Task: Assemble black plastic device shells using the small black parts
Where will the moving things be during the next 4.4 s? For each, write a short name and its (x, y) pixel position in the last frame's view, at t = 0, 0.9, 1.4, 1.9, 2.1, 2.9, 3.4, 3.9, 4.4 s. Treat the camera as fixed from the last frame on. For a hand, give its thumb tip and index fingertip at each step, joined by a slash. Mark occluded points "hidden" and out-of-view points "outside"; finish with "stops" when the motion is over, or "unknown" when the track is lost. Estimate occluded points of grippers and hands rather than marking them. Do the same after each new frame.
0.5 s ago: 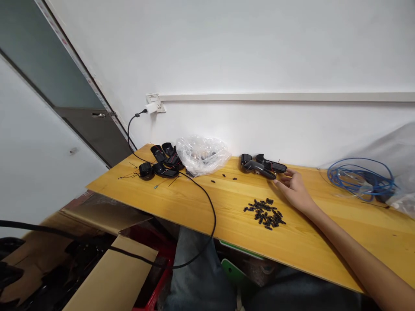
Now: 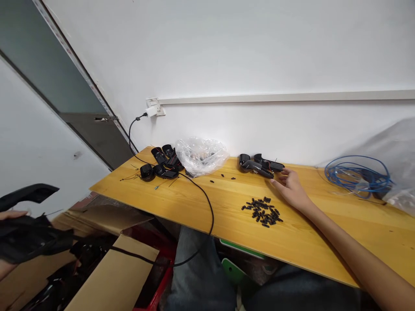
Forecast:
bunch of black plastic shells: hidden (275, 138) (272, 155) (267, 167) (268, 168) (262, 170) stops
black plastic shell with wires: hidden hidden hidden hidden (286, 162) (303, 166) (305, 160) (306, 160) (272, 165)
right hand: (270, 180)/(277, 171) (261, 181)/(293, 155) (269, 171)/(299, 154) unknown

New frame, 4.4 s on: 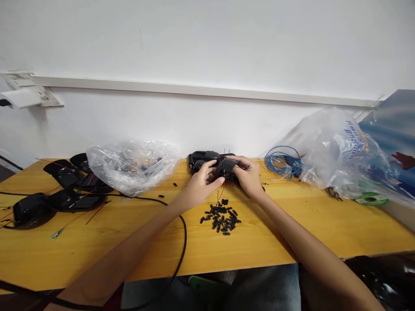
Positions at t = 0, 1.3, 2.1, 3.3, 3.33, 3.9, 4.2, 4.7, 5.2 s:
black plastic shell with wires: (226, 168) (195, 185) (196, 186) (201, 189) (201, 189) (203, 194) (212, 181) (207, 187) (209, 191)
small black plastic part: hidden (221, 201) (221, 190) (210, 189) (210, 188) hidden hidden hidden hidden
left hand: (222, 179)/(218, 162) (202, 181)/(201, 177) (203, 183)/(202, 181) (211, 187)/(203, 180) (211, 187)/(204, 180) (213, 191)/(208, 172) (216, 196)/(210, 177) (205, 198)/(205, 178) (208, 202)/(208, 180)
right hand: (229, 166)/(224, 159) (225, 203)/(220, 205) (223, 192)/(219, 192) (211, 187)/(213, 187) (210, 187)/(213, 187) (210, 194)/(207, 183) (216, 190)/(217, 173) (216, 208)/(227, 172) (215, 204)/(219, 175)

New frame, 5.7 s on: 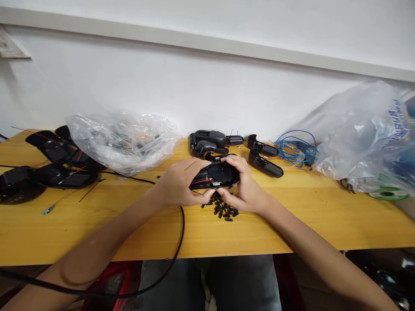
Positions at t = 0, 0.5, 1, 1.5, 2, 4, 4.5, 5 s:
black plastic shell with wires: (214, 175) (215, 165) (225, 161) (228, 159) (228, 160) (278, 155) (297, 176) (300, 181)
left hand: (210, 186)/(213, 167) (210, 178)/(211, 161) (218, 171)/(217, 156) (221, 168)/(218, 160) (220, 174)/(221, 152) (211, 167)/(216, 158) (216, 179)/(221, 172) (217, 182)/(221, 172)
right hand: (218, 191)/(225, 160) (218, 180)/(234, 143) (224, 168)/(228, 151) (228, 167)/(231, 150) (228, 169)/(234, 142) (268, 158)/(273, 130) (277, 174)/(284, 157) (264, 169)/(266, 152)

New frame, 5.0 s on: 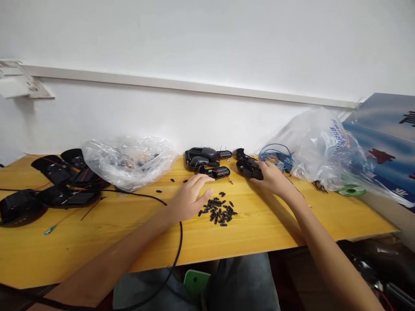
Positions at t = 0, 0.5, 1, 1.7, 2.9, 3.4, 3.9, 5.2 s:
black plastic shell with wires: (250, 168) (184, 161) (193, 172) (187, 174) (183, 179) (183, 179) (186, 180) (186, 182)
left hand: (212, 190)/(215, 182) (193, 170)/(195, 162) (192, 170)/(193, 168) (188, 171)/(191, 168) (191, 176)/(195, 169) (192, 176)/(195, 170) (194, 178)/(196, 170) (201, 187)/(204, 174)
right hand: (253, 179)/(253, 164) (193, 177)/(197, 152) (201, 170)/(204, 172) (202, 174)/(199, 171) (199, 176)/(201, 175) (200, 177)/(202, 176) (201, 177)/(202, 179) (198, 181)/(211, 176)

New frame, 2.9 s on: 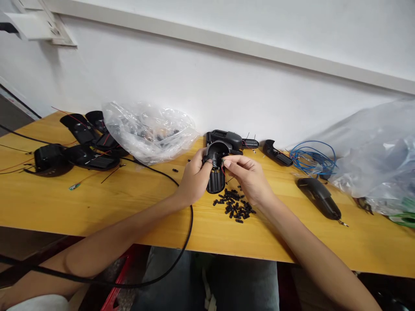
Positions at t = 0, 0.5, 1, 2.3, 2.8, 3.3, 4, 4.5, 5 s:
black plastic shell with wires: (217, 167) (216, 168) (218, 169) (220, 172) (204, 156) (226, 162) (222, 166) stops
small black plastic part: hidden hidden hidden hidden hidden (220, 192) (227, 166) stops
left hand: (210, 159)/(216, 152) (211, 160)/(216, 154) (214, 162)/(217, 154) (222, 174)/(225, 161) (204, 147)/(210, 146) (222, 166)/(218, 161) (217, 163)/(218, 164) (222, 165)/(217, 158) (221, 165)/(213, 156)
right hand: (223, 162)/(224, 161) (223, 164)/(224, 163) (223, 164)/(223, 166) (219, 167)/(234, 164) (246, 149)/(248, 147) (219, 192)/(226, 189) (227, 172)/(226, 166) (227, 167)/(228, 159) (226, 166)/(227, 162)

